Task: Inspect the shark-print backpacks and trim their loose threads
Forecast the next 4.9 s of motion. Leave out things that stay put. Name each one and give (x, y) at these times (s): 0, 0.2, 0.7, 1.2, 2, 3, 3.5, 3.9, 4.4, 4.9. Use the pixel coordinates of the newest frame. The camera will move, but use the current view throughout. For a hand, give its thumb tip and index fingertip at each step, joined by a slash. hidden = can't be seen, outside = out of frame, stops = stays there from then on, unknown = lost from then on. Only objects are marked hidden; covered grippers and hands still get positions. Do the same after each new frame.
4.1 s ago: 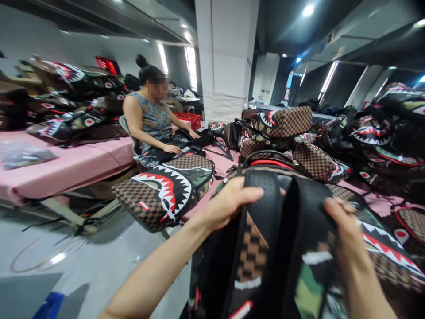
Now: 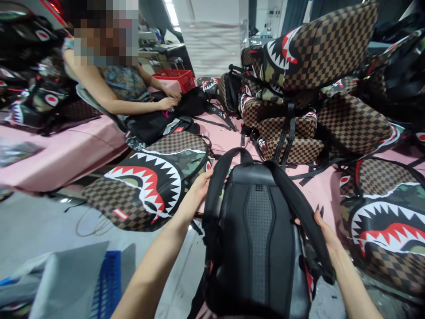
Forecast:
checkered shark-print backpack with black padded back: (259, 235) (259, 237) (259, 239) (258, 237) (253, 238) (252, 229) (253, 235) (253, 233) stops
small dark thread snips: (319, 213) (320, 212) (319, 213) (289, 226) (254, 202) (250, 185) (248, 178) (242, 176) (235, 178) (233, 177)
left hand: (214, 170)/(223, 171) (214, 170)/(223, 170) (216, 168)/(225, 168) (235, 190)/(244, 185) (226, 179)/(228, 179) (222, 177)/(226, 178) (223, 172)/(226, 172) (227, 178)/(230, 169) (223, 176)/(224, 178) (225, 176)/(224, 180)
right hand: (310, 213)/(299, 219) (310, 215)/(299, 219) (310, 213)/(297, 219) (308, 225)/(300, 209) (258, 203)/(253, 196) (234, 177)/(235, 179) (249, 179)/(250, 176) (244, 178)/(246, 176) (239, 179)/(240, 178) (238, 179)/(239, 178)

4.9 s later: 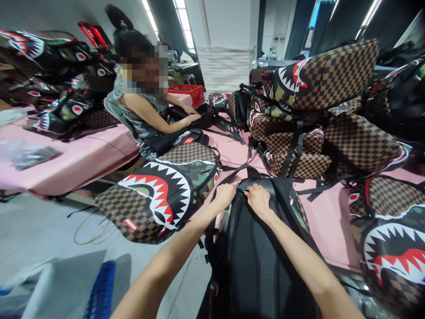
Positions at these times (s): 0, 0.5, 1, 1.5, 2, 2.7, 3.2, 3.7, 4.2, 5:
checkered shark-print backpack with black padded back: (264, 248) (264, 247) (262, 247) (267, 247) (263, 266) (268, 274) (269, 276) (265, 281) (268, 273) (266, 273)
small dark thread snips: (242, 191) (243, 191) (256, 186) (280, 207) (276, 258) (288, 273) (289, 272) (284, 274) (291, 262) hidden
left hand: (235, 189)/(233, 193) (234, 188)/(234, 191) (237, 186)/(235, 200) (266, 201)/(261, 205) (266, 210)/(258, 211) (271, 248)/(271, 244) (261, 231)/(260, 232) (259, 255)/(262, 255) stops
right hand: (247, 192)/(248, 192) (245, 192)/(246, 192) (251, 190)/(255, 187) (291, 205)/(283, 207) (277, 244)/(280, 253) (299, 268)/(277, 257) (304, 270)/(278, 253) (303, 274)/(279, 254) (297, 256)/(277, 247) (270, 244)/(270, 247)

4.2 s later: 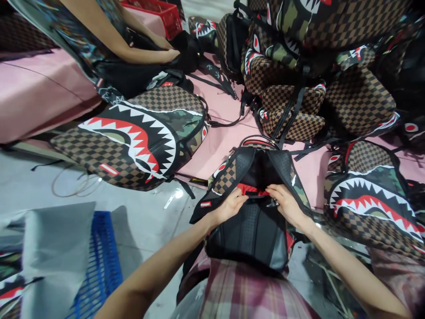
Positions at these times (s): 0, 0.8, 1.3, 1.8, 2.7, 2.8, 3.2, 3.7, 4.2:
left hand: (245, 201)/(249, 200) (245, 200)/(249, 198) (251, 189)/(255, 187) (253, 188)/(253, 187) (252, 178)/(254, 177) (250, 179)/(253, 178) (244, 187)/(249, 188) (242, 185)/(247, 186) (243, 180)/(246, 182)
right hand: (280, 199)/(264, 193) (258, 191)/(257, 194) (259, 189)/(258, 192) (261, 186)/(260, 189) (270, 176)/(268, 179) (269, 179)/(267, 182) (266, 187)/(265, 192) (259, 185)/(261, 191) (253, 183)/(255, 187)

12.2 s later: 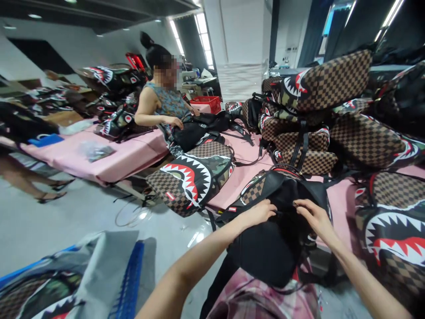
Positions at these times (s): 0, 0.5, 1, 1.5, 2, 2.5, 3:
checkered shark-print backpack with black padded back: (274, 229) (285, 230) (281, 229) (281, 230) (282, 224) (276, 218) (284, 218)
small dark thread snips: (311, 238) (339, 207) (331, 252) (342, 284) (346, 291) (330, 310) (266, 295)
left hand: (275, 213)/(276, 214) (277, 177)/(274, 180) (266, 223)/(270, 211) (256, 278)/(261, 256) (256, 285)/(261, 257) (251, 277)/(260, 260) (263, 277)/(267, 260)
right hand: (300, 206)/(296, 202) (320, 207)/(320, 198) (318, 249)/(316, 244) (327, 278)/(326, 272) (331, 280)/(326, 277) (320, 300)/(317, 291) (268, 289)/(266, 291)

